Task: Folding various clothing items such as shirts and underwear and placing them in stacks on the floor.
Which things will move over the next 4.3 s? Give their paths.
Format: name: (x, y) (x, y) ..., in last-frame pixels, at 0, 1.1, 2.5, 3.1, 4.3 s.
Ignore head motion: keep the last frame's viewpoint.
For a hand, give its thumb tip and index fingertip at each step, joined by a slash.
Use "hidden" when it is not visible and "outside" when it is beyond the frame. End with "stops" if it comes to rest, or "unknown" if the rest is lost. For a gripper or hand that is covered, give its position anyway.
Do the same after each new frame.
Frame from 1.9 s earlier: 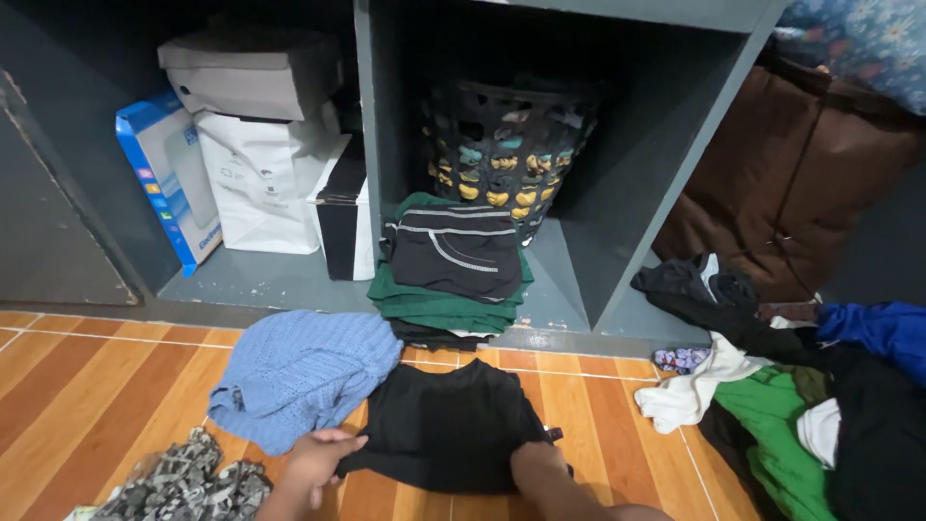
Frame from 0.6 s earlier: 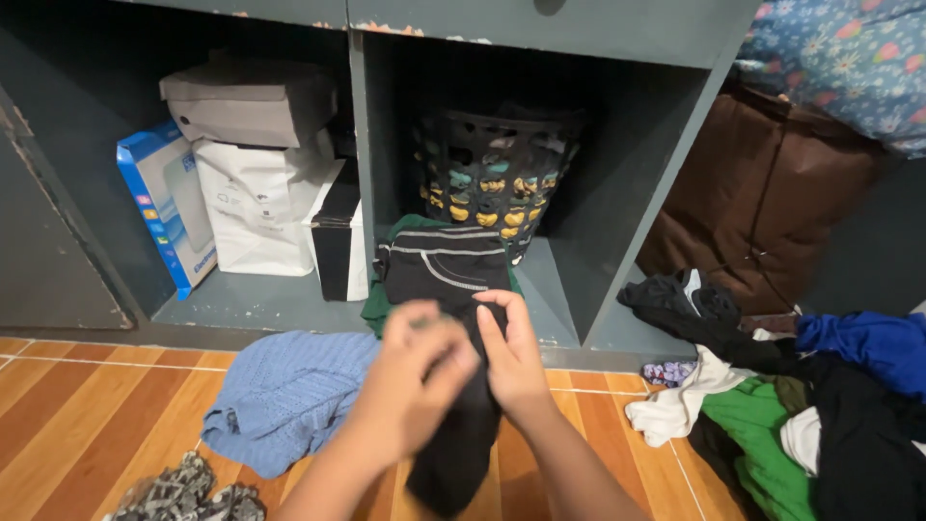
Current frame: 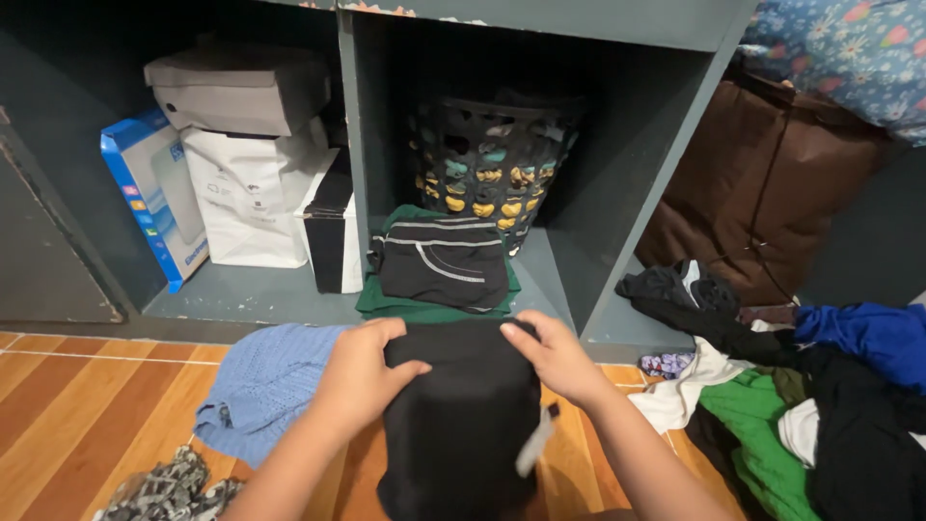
black shirt with white tag: (460, 412) (457, 404) (445, 245) (439, 253) (439, 253)
royal blue shirt: (871, 336) (871, 336) (871, 336) (871, 336) (596, 315)
bright green garment: (755, 434) (755, 434) (755, 434) (703, 407) (600, 451)
left hand: (428, 372)/(406, 351) (456, 347)/(438, 317) (521, 279)/(512, 255) (576, 384)/(582, 368) (600, 324)/(575, 254)
right hand: (502, 330)/(499, 335) (473, 392)/(482, 333) (583, 301)/(595, 289) (705, 441)/(701, 442) (672, 298)/(687, 296)

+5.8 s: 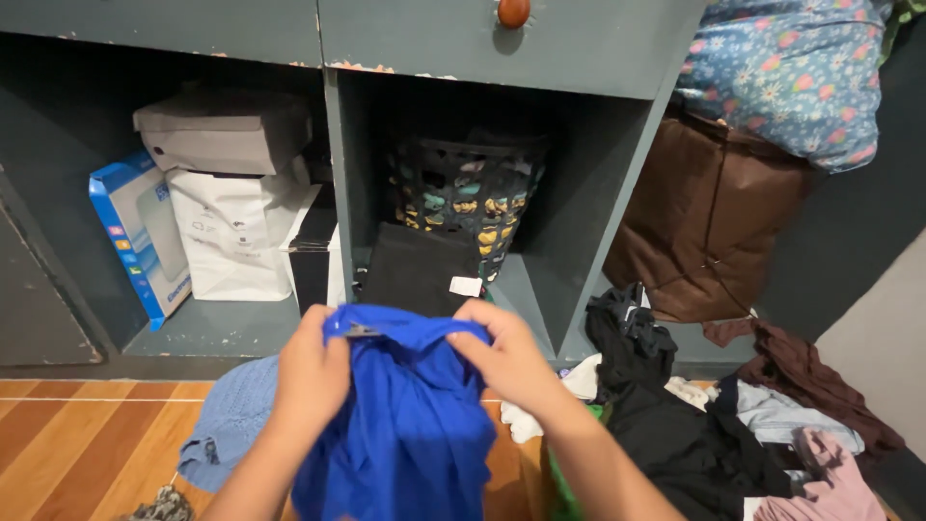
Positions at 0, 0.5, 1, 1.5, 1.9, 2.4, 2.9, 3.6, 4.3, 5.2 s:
royal blue shirt: (398, 412) (410, 395) (443, 411) (468, 429) (386, 484) (383, 468) (427, 437) (423, 437) (416, 356) (484, 418)
metal safety pin: (359, 331) (351, 332) (391, 403) (421, 417) (419, 450) (512, 360) (507, 368) (500, 338) hidden hidden
left hand: (336, 330)/(337, 316) (327, 326)/(361, 341) (374, 377)/(354, 404) (398, 396)/(416, 403) (403, 423)/(407, 437) (391, 401)/(397, 414) (425, 387)/(430, 380) (434, 370)/(437, 374) (293, 366)/(263, 335) (415, 441)/(410, 424)
right hand: (449, 337)/(450, 343) (516, 325)/(498, 336) (517, 450)/(515, 401) (543, 377)/(525, 354) (433, 438)/(433, 427) (534, 356)/(531, 363) (521, 367)/(519, 371) (436, 405)/(427, 377) (558, 346)/(537, 338) (526, 321)/(508, 320)

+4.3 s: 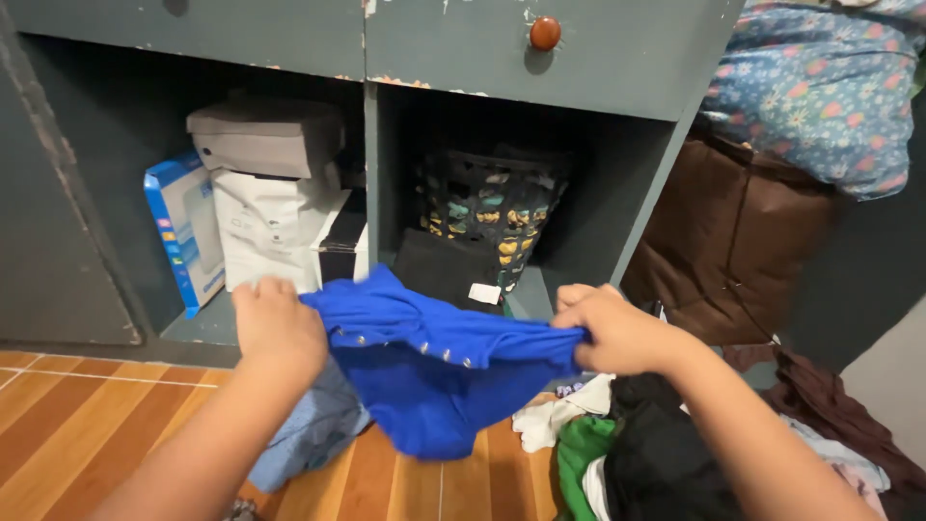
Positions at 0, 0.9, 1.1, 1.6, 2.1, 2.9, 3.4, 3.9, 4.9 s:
royal blue shirt: (434, 362) (498, 431) (508, 417) (494, 413) (476, 398) (454, 401) (437, 414) (486, 348) (459, 446)
left hand: (322, 360)/(295, 329) (432, 442)/(427, 426) (504, 476)/(490, 419) (392, 393)/(373, 362) (326, 312)/(337, 316) (390, 305)/(412, 317) (433, 280)/(482, 311) (446, 404)/(455, 401) (354, 364)/(340, 353)
right hand: (576, 356)/(556, 347) (545, 331)/(528, 329) (515, 331)/(501, 331) (577, 280)/(584, 299) (569, 301)/(576, 317) (530, 350)/(535, 354) (494, 309)/(463, 338) (594, 179)/(567, 188) (543, 449)/(553, 425)

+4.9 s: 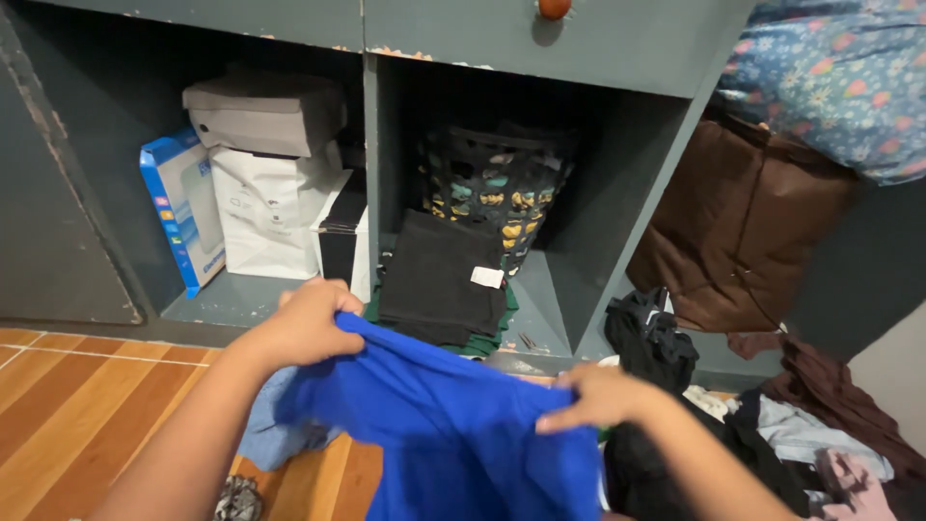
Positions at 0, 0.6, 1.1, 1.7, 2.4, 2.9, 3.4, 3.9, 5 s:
royal blue shirt: (463, 427) (465, 317) (436, 321) (428, 207) (425, 395) (450, 381) (440, 326) (448, 347) (473, 372)
left hand: (357, 344)/(343, 334) (315, 187)/(311, 183) (343, 222)/(356, 225) outside (301, 353)/(342, 343) (343, 297)/(326, 299) (350, 244)/(327, 206) (333, 217)/(329, 195) (492, 251)/(487, 233)
right hand: (548, 430)/(558, 406) (638, 204)/(629, 196) (589, 230)/(572, 233) (670, 42)/(678, 8) (553, 404)/(527, 413) (593, 283)/(601, 263) (567, 259)/(563, 244) (593, 222)/(591, 213) (515, 216)/(508, 197)

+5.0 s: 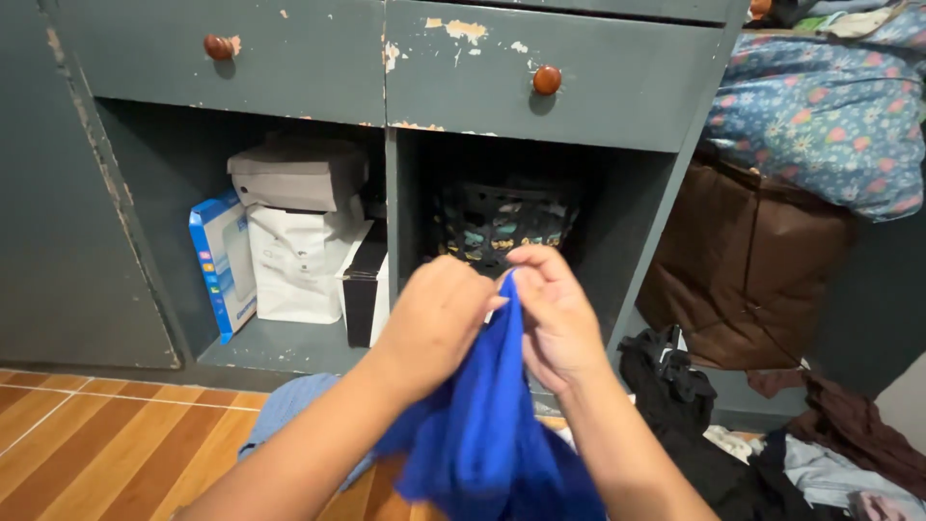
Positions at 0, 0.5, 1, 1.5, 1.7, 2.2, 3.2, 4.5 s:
royal blue shirt: (485, 420) (488, 435) (517, 419) (495, 394) (490, 383) (494, 450) (429, 417) (426, 507)
left hand: (500, 307)/(495, 291) (481, 410)/(453, 332) (514, 364)/(514, 331) (398, 435)/(397, 415) (352, 387)/(350, 378) (495, 375)/(503, 354) (447, 328)/(424, 316) outside
right hand: (521, 274)/(515, 256) (510, 288)/(508, 280) (504, 278)/(504, 272) (600, 223)/(603, 217) (641, 230)/(644, 222) (529, 319)/(520, 303) (489, 414)/(488, 370) outside

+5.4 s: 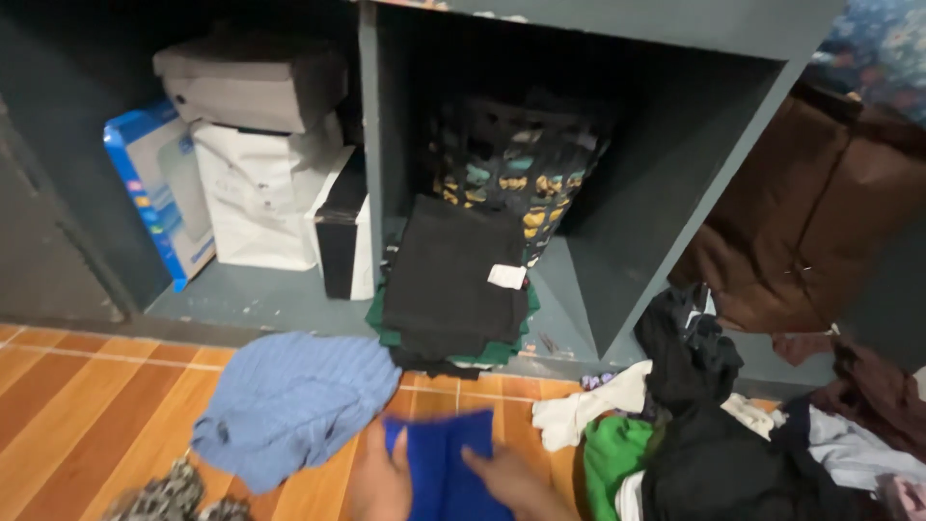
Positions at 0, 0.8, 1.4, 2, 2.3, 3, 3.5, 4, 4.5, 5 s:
royal blue shirt: (446, 463) (468, 240) (460, 251) stops
black underwear with gray trim: (686, 327) (686, 327) (695, 311) (649, 341) (587, 327) (475, 403) (504, 433) (475, 403) (448, 460) (461, 456)
left hand: (404, 435)/(382, 419) (480, 254)/(474, 227) (528, 267)/(512, 238) (622, 364)/(624, 304) (556, 345)/(544, 342) (426, 361)/(416, 334) (488, 403)/(478, 327) (413, 357)/(395, 343) (370, 492)/(373, 506) (368, 431)/(362, 427)
right hand: (465, 449)/(465, 454) (478, 256)/(484, 230) (656, 317)/(654, 315) (613, 365)/(627, 350) (653, 298)/(662, 284) (580, 337)/(591, 333) (508, 349)/(498, 343) (557, 356)/(566, 344) outside/(531, 509) (551, 432)/(540, 423)

